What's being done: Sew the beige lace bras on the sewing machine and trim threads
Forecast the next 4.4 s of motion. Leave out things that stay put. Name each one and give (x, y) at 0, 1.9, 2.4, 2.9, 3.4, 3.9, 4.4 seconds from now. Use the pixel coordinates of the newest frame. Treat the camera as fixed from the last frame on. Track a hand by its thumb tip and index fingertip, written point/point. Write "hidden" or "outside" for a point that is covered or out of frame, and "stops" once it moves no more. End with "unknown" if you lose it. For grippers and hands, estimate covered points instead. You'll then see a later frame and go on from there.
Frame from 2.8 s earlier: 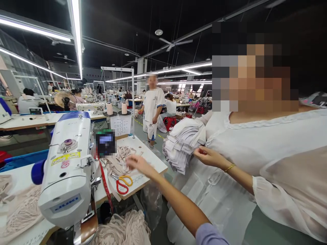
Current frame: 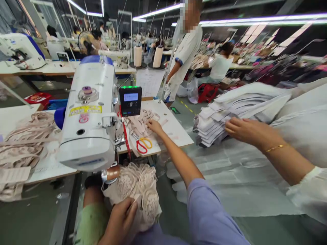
beige lace bra: (137, 201) hidden (128, 208) (125, 195) (117, 208) (121, 201) (119, 200)
beige bra strap: (148, 124) (131, 195) (138, 176) (119, 174) (113, 178) (114, 176) hidden
right hand: (145, 125)/(147, 128) (130, 199)/(126, 198) (135, 175)/(136, 172) (120, 166)/(123, 166) unknown

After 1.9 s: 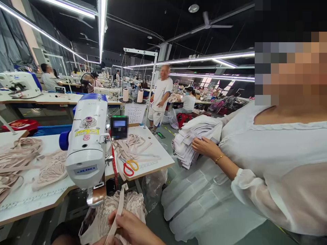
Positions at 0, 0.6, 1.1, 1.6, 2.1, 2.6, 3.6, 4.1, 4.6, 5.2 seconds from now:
beige lace bra: hidden (114, 228) (111, 217) (103, 229) (107, 222) (105, 221) (105, 219) (108, 219) (108, 215) (108, 216)
beige bra strap: (118, 213) (124, 194) (106, 194) (101, 198) (101, 197) hidden hidden hidden hidden hidden
right hand: (116, 216)/(111, 219) (122, 192)/(123, 191) (108, 186)/(111, 186) unknown

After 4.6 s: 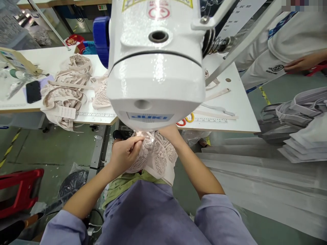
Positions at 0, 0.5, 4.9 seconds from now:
beige lace bra: (156, 155) (156, 155) (149, 157)
left hand: (139, 142)/(143, 139) (142, 143)/(147, 141) (141, 137)/(135, 139)
right hand: (148, 115)/(151, 119) (150, 117)/(154, 121) (155, 121)/(154, 120)

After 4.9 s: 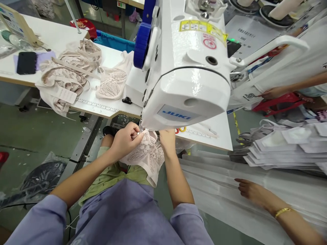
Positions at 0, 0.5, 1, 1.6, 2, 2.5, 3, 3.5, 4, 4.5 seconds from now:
beige lace bra: (147, 154) (147, 161) (156, 183) (136, 179) (143, 165) (150, 172) (150, 174) (154, 176) (153, 167) (152, 175)
beige bra strap: (147, 133) (148, 183) (230, 195) (181, 166) (187, 159) (156, 162) (152, 173) (153, 167) (144, 182) (150, 170)
left hand: (143, 135)/(137, 135) (136, 151)/(128, 158) (189, 222)/(168, 212) (112, 164)/(110, 168) (112, 143)/(110, 141) (141, 164)/(140, 158) (146, 173)/(142, 174) (144, 172)/(147, 170) (145, 179)/(147, 175) (145, 167)/(144, 167)
right hand: (157, 123)/(156, 122) (141, 188)/(137, 191) (244, 211)/(231, 199) (203, 156)/(205, 163) (227, 159)/(220, 161) (158, 167)/(158, 165) (145, 175)/(145, 169) (153, 169)/(151, 166) (143, 186)/(141, 180) (145, 174)/(142, 173)

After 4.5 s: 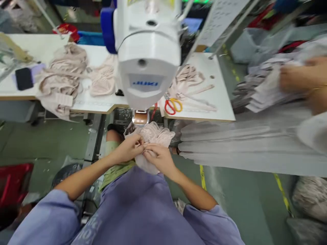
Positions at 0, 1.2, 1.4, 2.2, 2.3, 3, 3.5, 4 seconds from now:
beige lace bra: (151, 153) (145, 150) (145, 151) (145, 151) (145, 150) (145, 138) (143, 138) (150, 133)
beige bra strap: (148, 150) (153, 140) (152, 141) (152, 142) (152, 139) (146, 119) (143, 121) hidden
left hand: (143, 148)/(142, 148) (143, 144)/(143, 144) (142, 143)/(142, 144) (142, 143)/(139, 146) (142, 139)/(139, 143) (130, 126)/(139, 122) (128, 124)/(137, 123) (134, 125)/(139, 121)
right hand: (144, 153)/(142, 154) (147, 140)/(146, 142) (146, 142)/(146, 146) (146, 144)/(144, 144) (146, 139)/(144, 141) (143, 120)/(146, 124) (144, 125)/(144, 117) unknown

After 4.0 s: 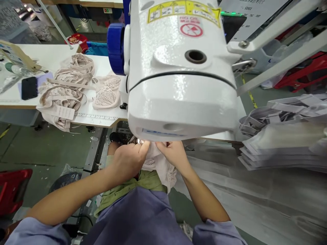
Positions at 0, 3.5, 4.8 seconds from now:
beige lace bra: (159, 162) (151, 183) (154, 189)
beige bra strap: hidden (139, 156) (146, 160)

